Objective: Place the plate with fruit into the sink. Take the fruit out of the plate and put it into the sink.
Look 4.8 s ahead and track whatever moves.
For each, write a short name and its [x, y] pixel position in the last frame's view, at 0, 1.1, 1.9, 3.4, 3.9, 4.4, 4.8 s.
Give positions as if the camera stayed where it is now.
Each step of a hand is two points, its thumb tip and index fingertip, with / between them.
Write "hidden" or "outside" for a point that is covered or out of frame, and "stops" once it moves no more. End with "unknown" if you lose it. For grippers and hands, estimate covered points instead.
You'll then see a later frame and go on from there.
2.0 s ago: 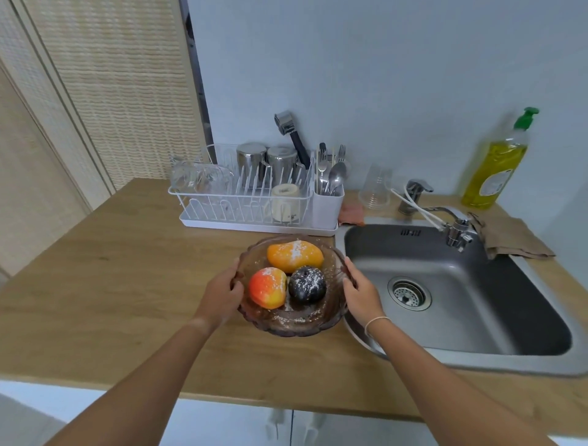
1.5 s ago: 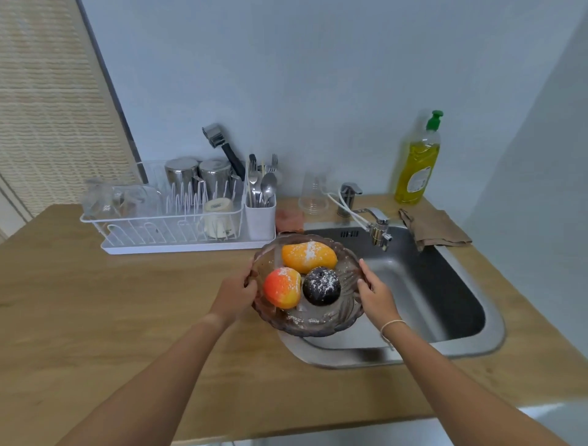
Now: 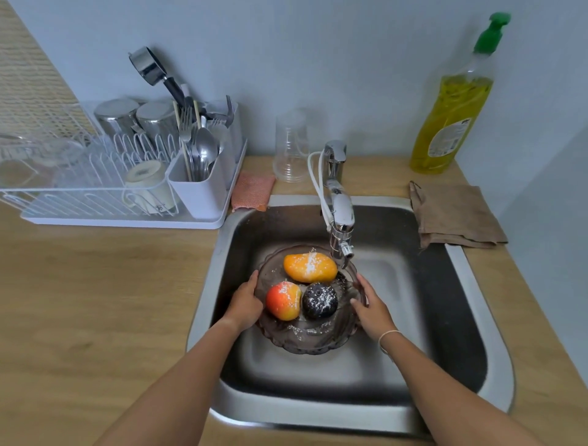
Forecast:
red-yellow apple: [284, 301] [287, 301] [325, 293] [380, 291] stops
dark purple plum: [319, 301] [320, 300] [374, 264] [387, 255] stops
left hand: [255, 300]/[254, 269] [291, 322]/[287, 274] [334, 315]/[327, 270] [382, 307]/[383, 270] [372, 301]/[368, 260] [288, 286]/[283, 248] [288, 283]/[287, 250]
right hand: [354, 300]/[357, 273] [313, 317]/[323, 271] [367, 281]/[379, 243] [380, 268]/[392, 238] [383, 266]/[399, 237] [322, 278]/[328, 252] [309, 280]/[317, 249]

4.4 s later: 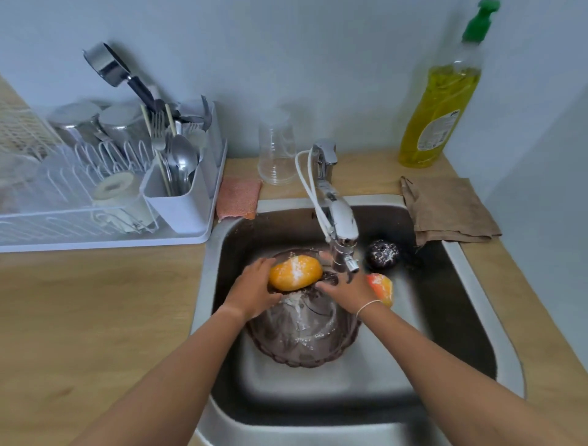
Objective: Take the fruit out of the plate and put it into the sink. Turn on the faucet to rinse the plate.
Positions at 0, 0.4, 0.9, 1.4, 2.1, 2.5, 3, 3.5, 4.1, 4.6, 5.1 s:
yellow mango: [296, 272] [294, 270] [304, 269] [397, 326] [412, 341] [405, 338] [403, 345] stops
left hand: [284, 296]/[275, 256] [284, 292]/[280, 257] [292, 285]/[292, 255] [372, 333]/[374, 296] [385, 346]/[384, 315] [373, 336]/[371, 301] [263, 300]/[254, 277] [252, 308]/[246, 292] [254, 304]/[261, 290] [252, 309]/[261, 279] [252, 307]/[260, 279]
right hand: [319, 285]/[323, 256] [305, 287]/[310, 253] [319, 285]/[328, 258] [402, 339]/[412, 302] [419, 347]/[418, 319] [420, 344]/[417, 316] [374, 262]/[374, 239] [344, 174]/[339, 153] [334, 163]/[330, 156] [333, 162]/[328, 152] [332, 148]/[326, 139]

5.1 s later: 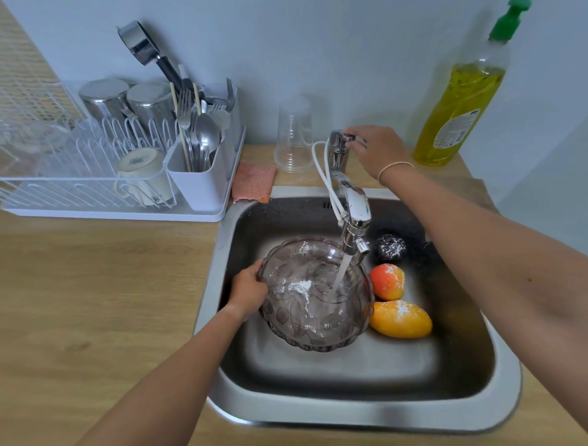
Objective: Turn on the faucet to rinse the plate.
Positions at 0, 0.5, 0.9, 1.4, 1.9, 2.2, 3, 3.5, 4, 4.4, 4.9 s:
brown glass plate: [316, 293] [319, 289] [311, 287] [323, 307] [318, 314] [315, 306] [323, 321] [316, 301] [316, 297] [320, 290] [331, 288]
left hand: [260, 287]/[269, 262] [261, 284]/[267, 260] [265, 267]/[268, 247] [271, 284]/[284, 271] [264, 283]/[281, 264] [264, 278]/[277, 259] [264, 290]/[278, 264] [266, 273]/[273, 253] [265, 270]/[274, 253] [263, 275]/[274, 252] [276, 278]/[278, 252]
right hand: [350, 138]/[345, 129] [369, 185]/[371, 167] [340, 300]/[332, 288] [358, 301]/[349, 281] [351, 299]/[337, 273] [324, 360]/[316, 350] [331, 288]/[309, 265] [351, 328]/[352, 309] [342, 340]/[341, 326] [371, 274]/[375, 244] [388, 267]/[372, 250]

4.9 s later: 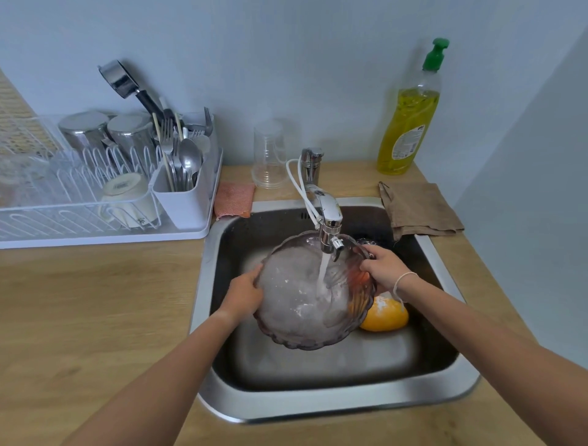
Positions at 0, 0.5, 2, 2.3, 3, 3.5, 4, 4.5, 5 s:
brown glass plate: [314, 290] [324, 289] [324, 271] [328, 277] [324, 276] [316, 293] [296, 285] [303, 272] [303, 277]
left hand: [263, 286]/[263, 263] [301, 308]/[304, 285] [323, 314]/[329, 301] [294, 302]/[291, 276] [301, 309]/[306, 295] [261, 273]/[269, 261] [240, 252]/[247, 227] [243, 256]/[247, 223] [243, 259]/[247, 227]
right hand: [363, 265]/[348, 252] [369, 260]/[361, 233] [374, 243]/[367, 213] [376, 245]/[368, 217] [376, 250]/[366, 222] [368, 276]/[355, 254] [348, 274]/[345, 245] [357, 262]/[357, 227] [358, 268]/[357, 233]

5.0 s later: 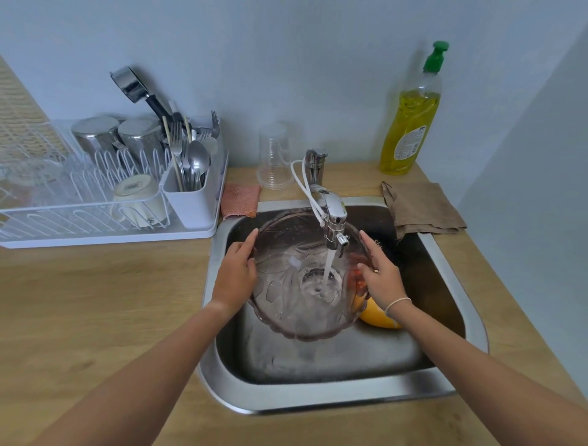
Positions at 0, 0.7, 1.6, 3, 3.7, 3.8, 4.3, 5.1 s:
brown glass plate: [309, 274] [340, 305] [397, 268] [413, 258] [424, 286] [426, 298] [424, 349] [222, 379]
left hand: [250, 257]/[254, 226] [275, 307]/[297, 293] [358, 314]/[348, 280] [368, 300]/[344, 266] [361, 309]/[354, 270] [360, 308]/[359, 272] [342, 315]/[352, 288] [122, 366]/[130, 337]
right hand: [362, 265]/[361, 231] [386, 264]/[370, 243] [405, 189]/[384, 185] [433, 193]/[407, 171] [460, 233]/[443, 205] [468, 252]/[456, 223] [494, 337]/[495, 302] [297, 346]/[298, 306]

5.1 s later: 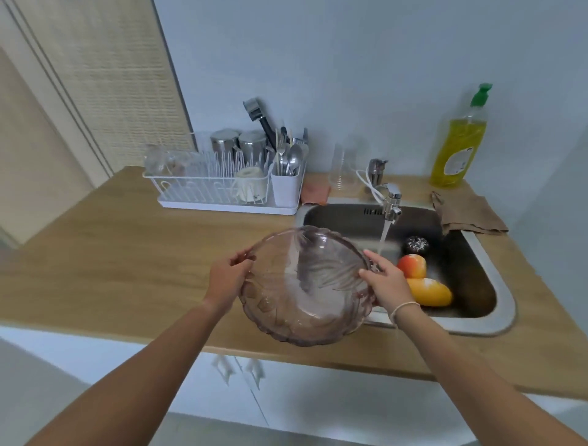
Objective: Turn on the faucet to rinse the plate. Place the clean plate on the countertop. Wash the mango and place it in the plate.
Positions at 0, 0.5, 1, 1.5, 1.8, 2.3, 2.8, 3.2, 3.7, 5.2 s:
brown glass plate: [308, 286] [247, 250] [243, 246] [241, 246] [241, 246] [241, 246] [241, 246] [240, 243] [237, 242] [252, 238]
left hand: [251, 264]/[256, 248] [196, 237]/[197, 225] [196, 231]/[194, 220] [265, 228]/[264, 217] [332, 241]/[333, 232] [309, 238]/[306, 227] [270, 232]/[266, 222] [207, 256]/[195, 240] [202, 255]/[192, 239] [419, 291]/[413, 272]
right hand: [361, 272]/[362, 250] [290, 235]/[294, 219] [284, 229]/[292, 217] [343, 252]/[342, 237] [402, 273]/[396, 262] [396, 266]/[393, 257] [332, 255]/[331, 246] [283, 246]/[288, 229] [287, 244]/[291, 227] [434, 287]/[435, 278]

